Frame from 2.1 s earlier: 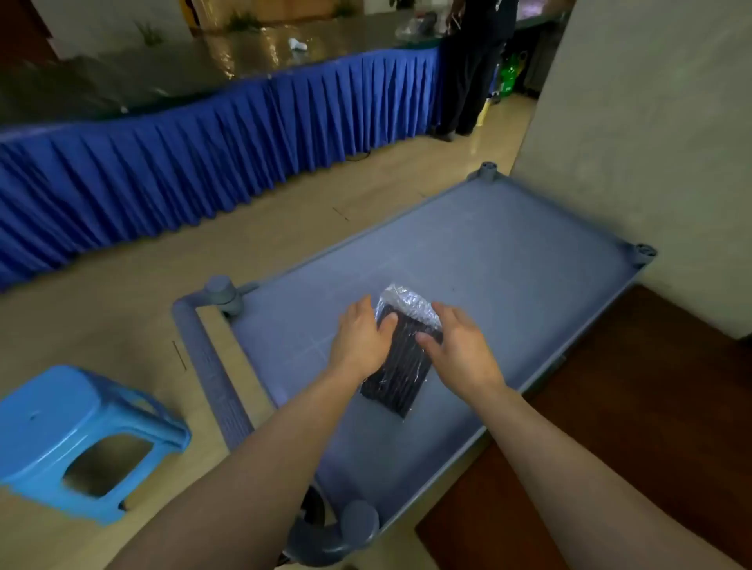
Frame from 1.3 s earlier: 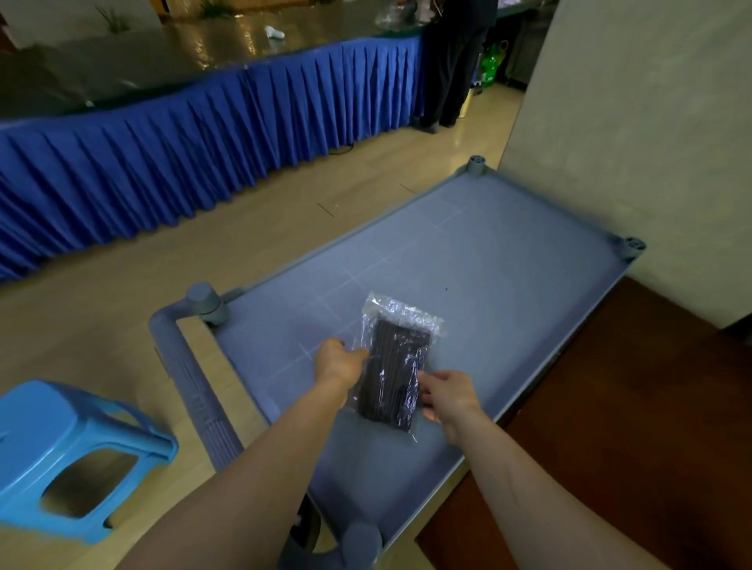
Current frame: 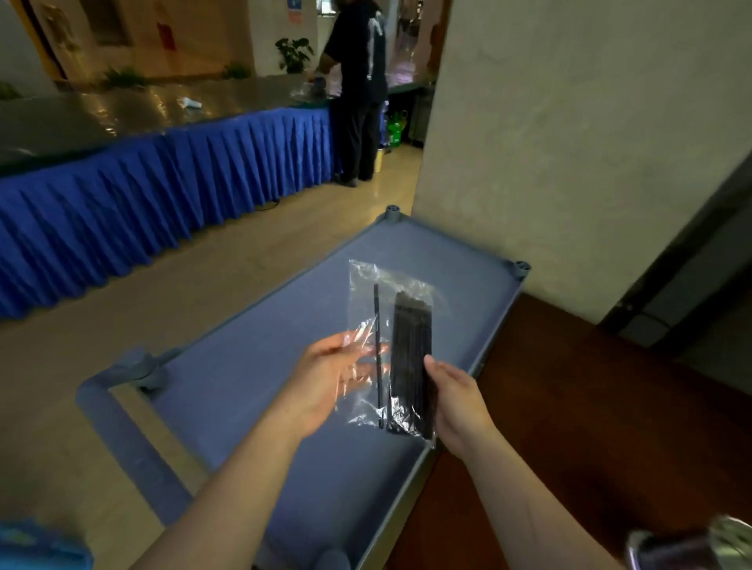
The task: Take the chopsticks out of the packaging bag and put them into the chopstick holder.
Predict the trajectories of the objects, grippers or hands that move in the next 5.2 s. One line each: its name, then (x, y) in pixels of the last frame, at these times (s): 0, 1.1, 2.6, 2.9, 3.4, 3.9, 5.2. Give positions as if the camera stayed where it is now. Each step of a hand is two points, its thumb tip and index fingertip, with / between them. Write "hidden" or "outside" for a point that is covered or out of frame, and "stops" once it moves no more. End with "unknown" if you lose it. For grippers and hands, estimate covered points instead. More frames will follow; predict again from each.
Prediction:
clear plastic packaging bag: (388, 350) outside outside outside outside outside outside
left hand: (364, 354)/(372, 346) (747, 443)/(751, 431) outside outside outside outside outside
right hand: (427, 361)/(409, 370) outside outside outside outside outside outside

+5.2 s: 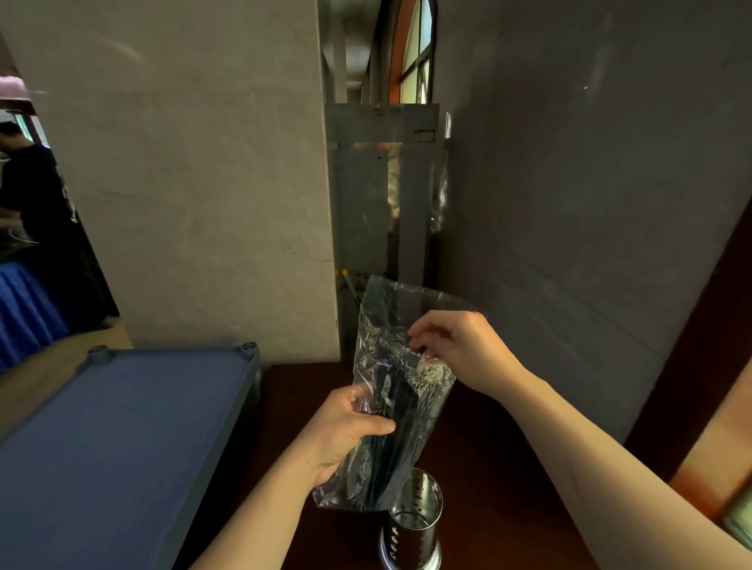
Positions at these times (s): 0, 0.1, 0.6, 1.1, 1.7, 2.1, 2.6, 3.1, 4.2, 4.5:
clear plastic packaging bag: (394, 397) (394, 398) (387, 419) (381, 414) (383, 419) (386, 419) (376, 430) (324, 435) (331, 431) (332, 431)
bundle of black chopsticks: hidden hidden hidden (379, 393) (380, 378) (385, 373) (419, 337) (468, 370) (414, 497) (411, 498)
left hand: (395, 428)/(398, 394) (396, 429)/(399, 396) (396, 437)/(403, 413) (389, 436)/(393, 411) (391, 438)/(396, 421) (390, 442)/(395, 424) (371, 464)/(377, 443) (325, 458)/(327, 440) (333, 456)/(336, 434) (334, 458)/(336, 436)
right hand: (424, 334)/(410, 335) (409, 347)/(403, 345) (370, 403)/(377, 381) (372, 377)/(374, 375) (375, 350)/(380, 340) (374, 338)/(375, 354) (421, 284)/(422, 296) (470, 333)/(468, 347) (400, 482)/(409, 490) (398, 494)/(405, 498)

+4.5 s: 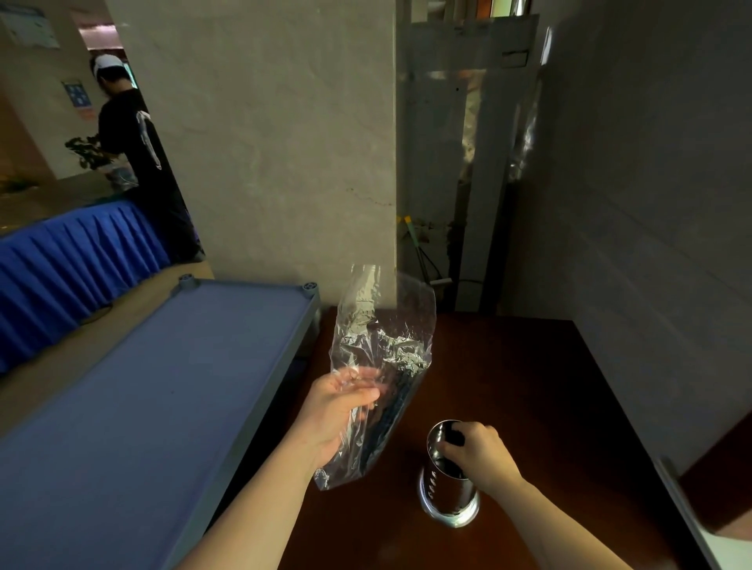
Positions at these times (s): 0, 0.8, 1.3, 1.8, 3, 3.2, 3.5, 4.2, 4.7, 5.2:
clear plastic packaging bag: (377, 374) (393, 355) (402, 345) (416, 356) (409, 368) (405, 371) (402, 387) (404, 367) (403, 372) (399, 379)
bundle of black chopsticks: hidden (416, 396) (431, 384) (433, 391) (415, 386) (414, 391) (412, 397) (419, 338) (428, 328) (446, 305)
left hand: (377, 399)/(381, 378) (399, 374)/(403, 350) (417, 363)/(422, 339) (432, 375)/(434, 350) (429, 374)/(435, 343) (434, 376)/(439, 332) (431, 385)/(439, 349) (424, 384)/(432, 362) (419, 393)/(426, 368) (412, 404)/(420, 383)
right hand: (439, 443)/(446, 447) (439, 387)/(446, 363) (435, 368)/(438, 366) (436, 364)/(446, 375) (390, 349)/(408, 316) (387, 349)/(398, 319) (388, 349)/(392, 336) (416, 293)/(426, 289) (426, 280)/(450, 287) (438, 257)/(464, 260)

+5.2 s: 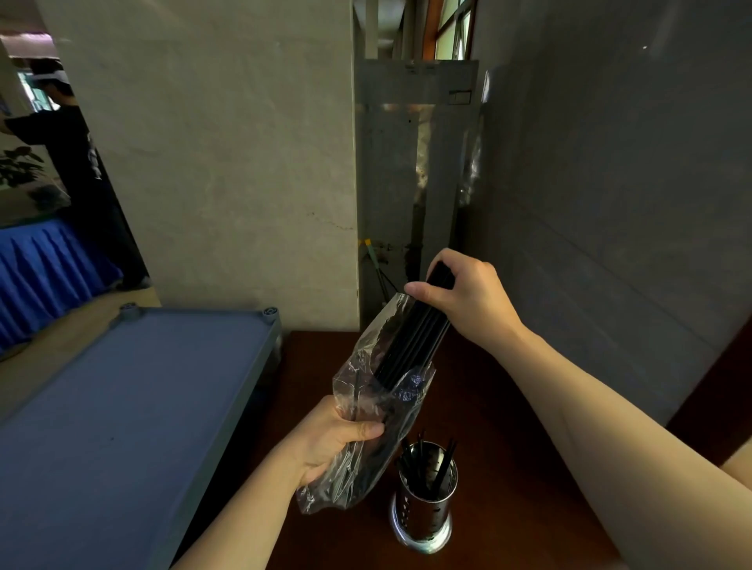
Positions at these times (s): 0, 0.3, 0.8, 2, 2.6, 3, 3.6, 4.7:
clear plastic packaging bag: (371, 405) (375, 409) (370, 415) (350, 407) (355, 400) (358, 405) (355, 412) (371, 393)
bundle of black chopsticks: (416, 329) (418, 327) (433, 304) (465, 375) (444, 433) (454, 457) (445, 466) hidden
left hand: (385, 429)/(392, 408) (388, 433)/(394, 415) (383, 438)/(391, 423) (362, 430)/(365, 412) (368, 422)/(372, 403) (371, 429)/(376, 410) (368, 437)/(373, 420) (386, 415)/(391, 399)
right hand: (407, 283)/(431, 284) (410, 276)/(431, 275) (427, 250)/(450, 251) (455, 332)/(470, 328) (436, 394)/(449, 389) (450, 422)/(465, 421) (441, 436)/(454, 435) (424, 423)/(427, 400)

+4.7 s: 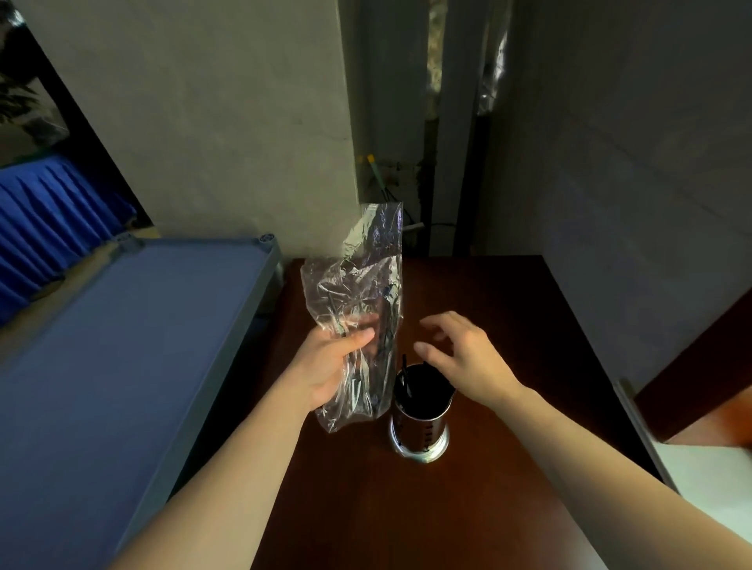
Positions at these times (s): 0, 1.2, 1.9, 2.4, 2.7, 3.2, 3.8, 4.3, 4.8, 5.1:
clear plastic packaging bag: (357, 315) (381, 300) (364, 316) (345, 325) (340, 329) (359, 331) (373, 341) (338, 330) (347, 326) (340, 326)
bundle of black chopsticks: hidden (378, 334) (358, 328) (341, 335) (338, 336) (361, 299) (419, 251) (466, 243) (443, 352) (442, 337)
left hand: (374, 337)/(380, 320) (393, 329)/(398, 308) (382, 340)/(384, 320) (372, 337)/(378, 314) (366, 341)/(371, 318) (377, 360)/(384, 332) (384, 376)/(391, 352) (356, 359)/(355, 336) (367, 354)/(367, 331) (362, 353)/(362, 332)
right hand: (416, 344)/(421, 322) (404, 316)/(401, 319) (370, 264)/(373, 255) (358, 283)/(344, 280) (310, 293)/(324, 293) (343, 250)/(344, 258) (421, 189)/(437, 214) (474, 176)/(486, 201) (437, 303)/(456, 320) (441, 280)/(457, 299)

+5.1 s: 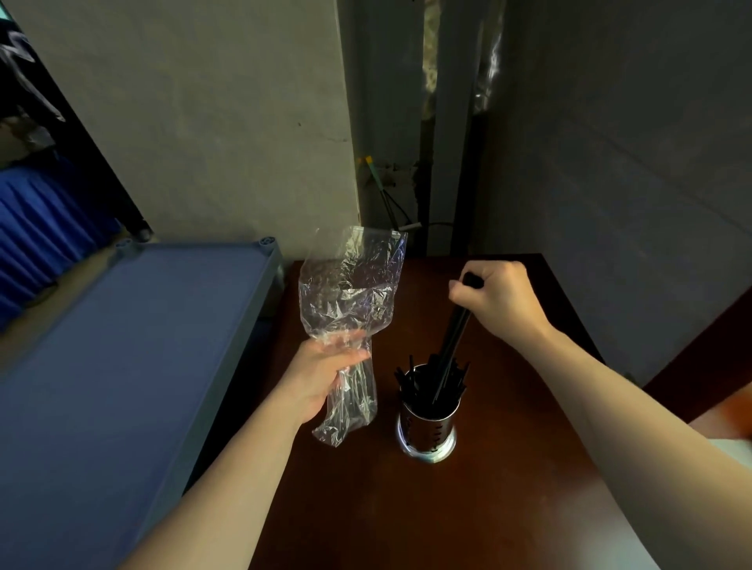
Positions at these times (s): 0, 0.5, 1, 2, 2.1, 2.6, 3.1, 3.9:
clear plastic packaging bag: (348, 329) (344, 330) (342, 337) (352, 333) (350, 331) (356, 325) (323, 345) (338, 345)
bundle of black chopsticks: (451, 338) (436, 338) (438, 360) hidden hidden hidden hidden hidden
left hand: (371, 356)/(370, 335) (370, 358)/(369, 335) (366, 366)/(365, 344) (374, 361)/(375, 341) (372, 360)/(373, 339) (383, 361)/(378, 332) (347, 380)/(343, 354) (355, 380)/(352, 349)
right hand: (448, 282)/(465, 301) (432, 284)/(449, 300) (430, 318)/(446, 330) (430, 365)/(436, 331) (463, 345)/(480, 316) (424, 422)/(461, 362) (384, 392)/(407, 336) (405, 356)/(410, 330)

